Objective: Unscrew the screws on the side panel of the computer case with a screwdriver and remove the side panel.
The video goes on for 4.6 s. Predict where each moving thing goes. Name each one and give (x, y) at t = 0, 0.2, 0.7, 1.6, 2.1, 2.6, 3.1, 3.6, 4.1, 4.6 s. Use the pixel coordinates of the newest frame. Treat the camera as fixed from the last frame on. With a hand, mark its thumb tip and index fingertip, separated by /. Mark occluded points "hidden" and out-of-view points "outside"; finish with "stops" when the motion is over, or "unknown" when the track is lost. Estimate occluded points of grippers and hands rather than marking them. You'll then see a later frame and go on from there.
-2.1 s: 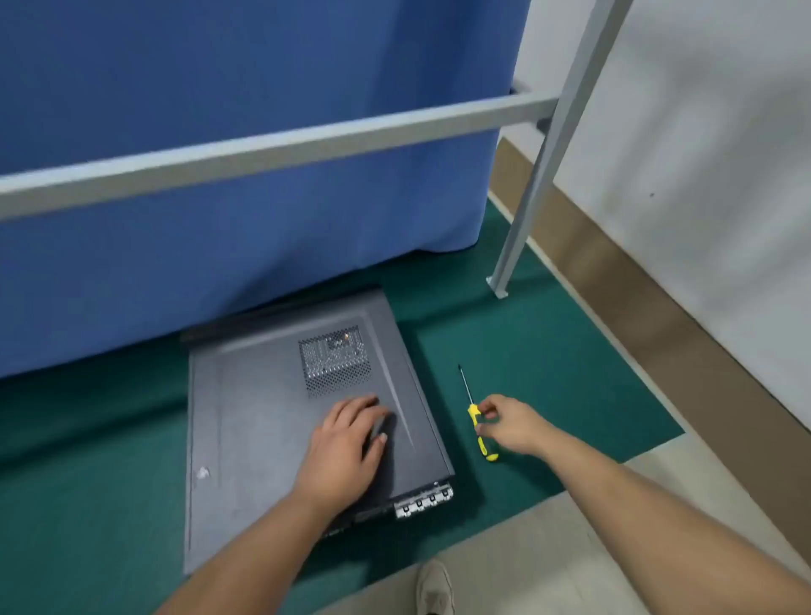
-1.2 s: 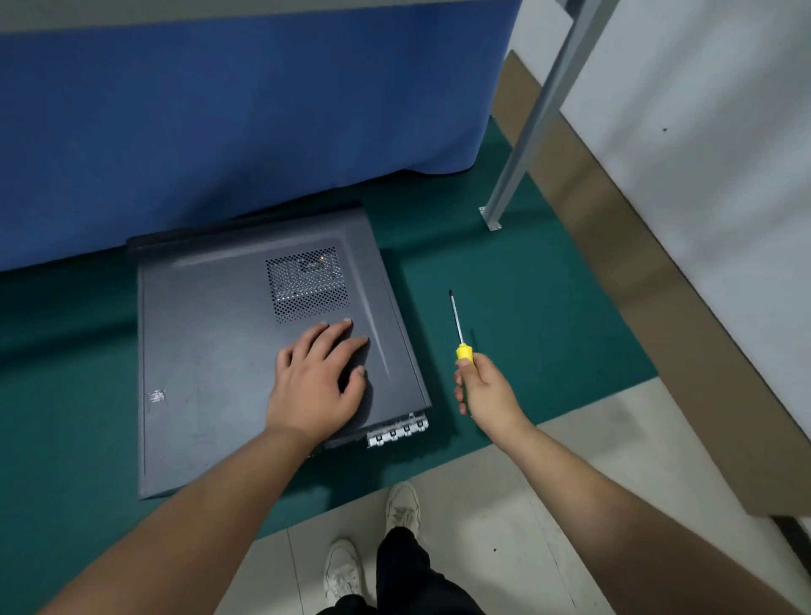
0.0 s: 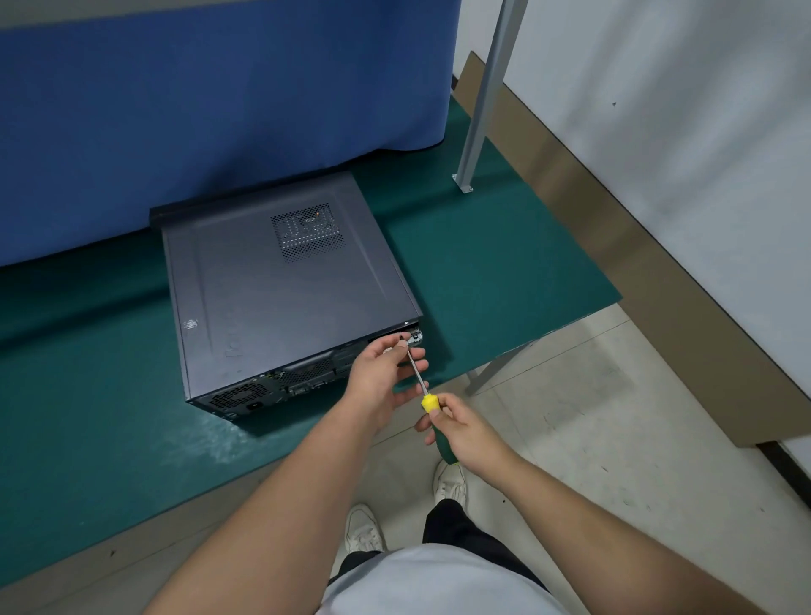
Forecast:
yellow and green screwdriver: (430, 403) (439, 396) (439, 388) stops
left hand: (404, 345)/(409, 338) (412, 343)/(413, 335) (410, 336)/(409, 332) (433, 351)/(422, 350) (432, 353)/(421, 352) (429, 349)/(431, 352) (428, 354)/(431, 355) (426, 362)/(429, 357) (427, 365)/(434, 364) (410, 326)/(413, 333)
right hand: (432, 405)/(422, 408) (441, 401)/(431, 403) (442, 391)/(431, 393) (429, 388)/(437, 393) (433, 389)/(451, 384) (427, 397)/(433, 402) (431, 395)/(426, 410) (442, 391)/(423, 413) (440, 394)/(422, 415) (439, 392)/(432, 408)

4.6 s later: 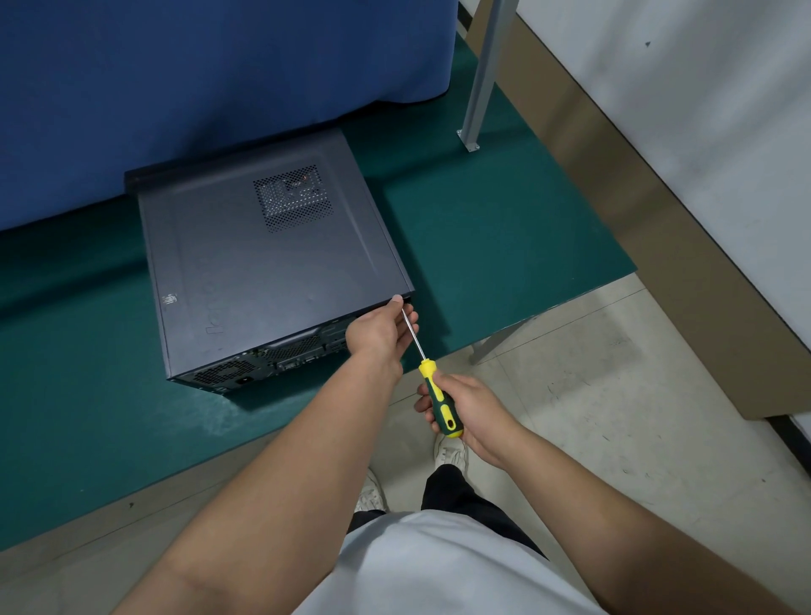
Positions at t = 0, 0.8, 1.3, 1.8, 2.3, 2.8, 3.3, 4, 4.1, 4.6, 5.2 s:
yellow and green screwdriver: (428, 369) (433, 374) (367, 282) (357, 225) (441, 137) (430, 138) (405, 151) (285, 427) (291, 430) (286, 422) (270, 428)
small silver screw: (399, 301) (405, 306) (355, 299) hidden hidden hidden (430, 147) stops
left hand: (401, 301)/(404, 309) (396, 304)/(404, 305) (333, 307)/(325, 311) (336, 252)/(326, 245) (311, 169)/(304, 147) (310, 175)/(303, 151) (307, 162)/(302, 148) (244, 368)/(251, 365) (252, 374)/(259, 370) (252, 362)/(253, 360) (252, 364)/(255, 364)
right hand: (429, 373)/(421, 389) (430, 382)/(433, 393) (341, 291)/(342, 301) (340, 247)/(346, 244) (439, 153)/(440, 158) (437, 146)/(438, 150) (398, 160)/(405, 164) (284, 429)/(283, 435) (289, 435)/(286, 440) (283, 426)/(283, 432) (258, 433)/(279, 448)

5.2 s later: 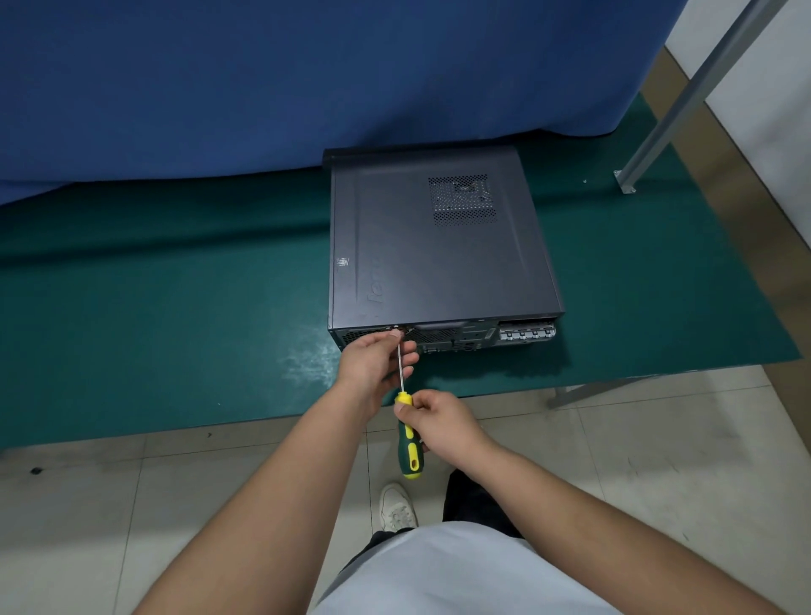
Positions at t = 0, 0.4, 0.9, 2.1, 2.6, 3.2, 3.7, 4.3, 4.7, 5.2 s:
yellow and green screwdriver: (404, 401) (395, 403) (395, 406) (399, 407) (403, 407) (397, 407) (403, 407) (404, 412) (435, 357) (506, 240)
small silver screw: (398, 328) (397, 328) (397, 329) (397, 330) (399, 329) (399, 328) (399, 327) (397, 329) (394, 315) (463, 277)
left hand: (400, 338)/(400, 339) (413, 370)/(397, 364) (400, 364)/(405, 362) (403, 379)/(403, 374) (394, 335)/(401, 337) (400, 327)/(402, 337) (397, 327)/(402, 335) (396, 332)/(399, 337) (390, 315)/(386, 316) (471, 270)/(460, 267)
right hand: (394, 402)/(407, 422) (387, 403)/(407, 414) (392, 419)/(388, 425) (386, 413)/(381, 426) (388, 415)/(390, 421) (394, 406)/(386, 419) (396, 410)/(395, 419) (392, 419)/(397, 421) (414, 366)/(421, 367) (473, 262)/(477, 265)

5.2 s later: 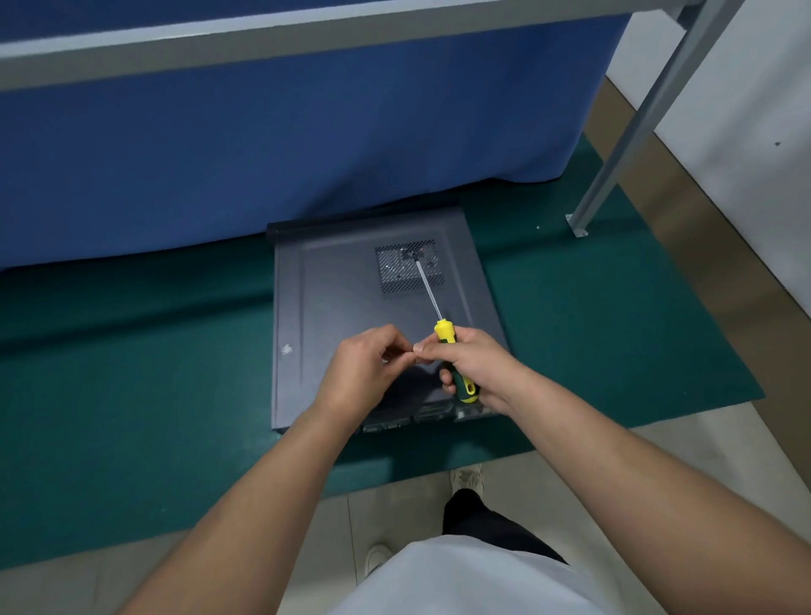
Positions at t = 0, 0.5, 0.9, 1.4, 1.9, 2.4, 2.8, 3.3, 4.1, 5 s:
yellow and green screwdriver: (445, 331) (567, 245) (560, 217) (551, 221) (532, 251) (471, 255) stops
small silver screw: (416, 351) hidden hidden hidden (542, 225) stops
left hand: (418, 353)/(406, 351) (478, 246)/(472, 229) (470, 230)/(468, 220) (466, 230)/(467, 220) (468, 228)/(467, 219) (467, 230)/(461, 209) (470, 229)/(463, 211) (411, 328)/(412, 303) (372, 412)/(358, 347) (363, 398)/(351, 329)
right hand: (418, 347)/(424, 347) (556, 259)/(554, 259) (555, 222)/(552, 227) (546, 220)/(544, 224) (532, 252)/(537, 253) (471, 260)/(484, 254) (480, 256)/(490, 253) (453, 320)/(457, 285) (419, 407)/(419, 332) (428, 383)/(431, 299)

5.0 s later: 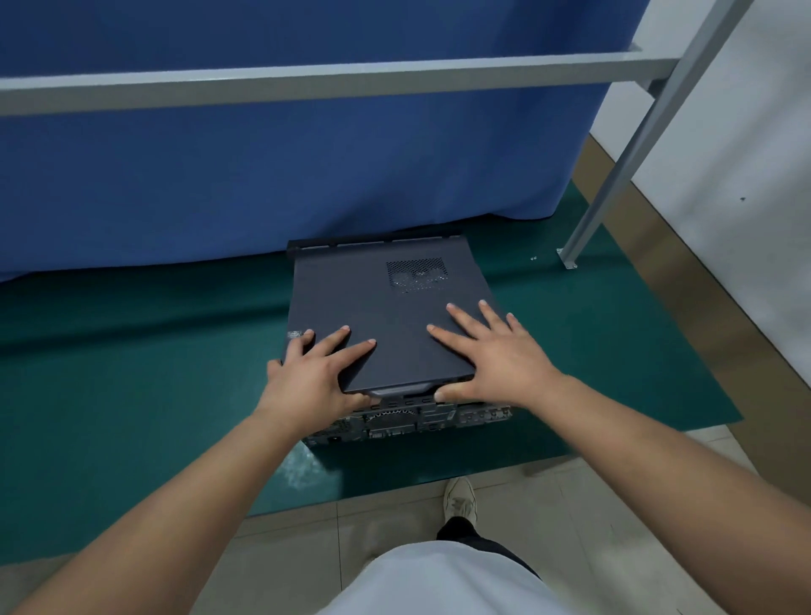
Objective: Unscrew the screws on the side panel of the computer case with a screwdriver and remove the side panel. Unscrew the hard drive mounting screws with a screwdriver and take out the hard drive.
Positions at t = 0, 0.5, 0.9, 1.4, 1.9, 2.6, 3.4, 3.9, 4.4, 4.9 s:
gray vented side panel: (394, 313) (414, 298) (529, 277) (692, 283) (622, 311) (587, 353) (583, 345) stops
left hand: (375, 396)/(367, 331) (383, 391)/(374, 323) (487, 377)/(476, 311) (678, 300)/(666, 285) (630, 305)/(617, 287) (539, 342)/(527, 333) (548, 379)/(563, 340) (551, 394)/(564, 350) (462, 298)/(472, 278) (341, 294)/(401, 261)
right hand: (437, 381)/(440, 308) (511, 323)/(497, 300) (655, 286)/(635, 271) (786, 290)/(756, 267) (662, 328)/(631, 317) (681, 369)/(672, 360) (601, 374)/(598, 334) (594, 384)/(591, 341) (522, 317)/(523, 314) (480, 319)/(483, 297)

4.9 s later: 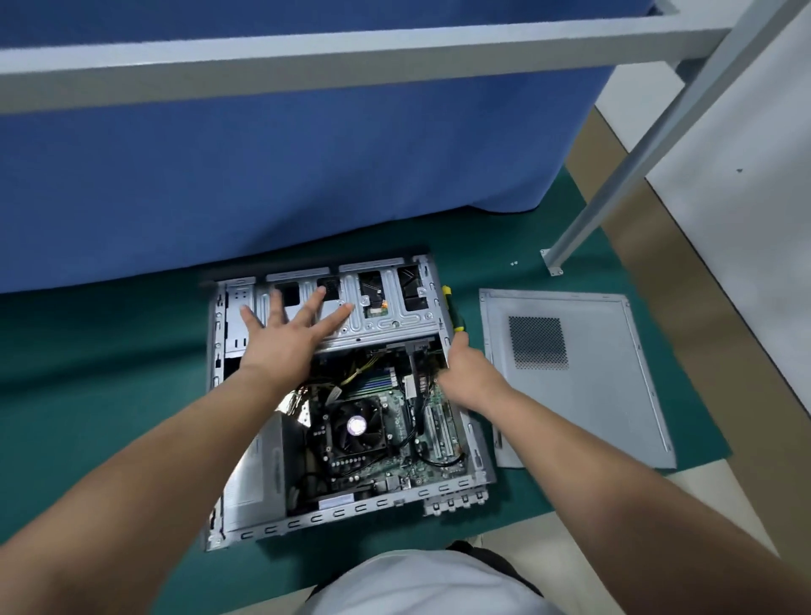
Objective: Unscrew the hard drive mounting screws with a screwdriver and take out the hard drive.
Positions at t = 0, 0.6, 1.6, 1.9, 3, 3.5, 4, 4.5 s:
yellow and green screwdriver: (447, 292) (447, 292) (445, 291) (450, 266) (394, 281) (383, 276) (367, 277) (343, 280)
desktop computer case: (342, 393) (331, 415) stops
left hand: (273, 349)/(349, 302) (266, 378)/(335, 322) (331, 304)/(326, 277) (336, 304)/(329, 273) (318, 352)/(319, 320) stops
right hand: (450, 373)/(455, 338) (444, 393)/(444, 374) (447, 317)/(457, 303) (458, 294)/(458, 281) (400, 271)/(422, 237) (386, 266)/(404, 230) (363, 272)/(373, 235) (328, 251)/(336, 240)

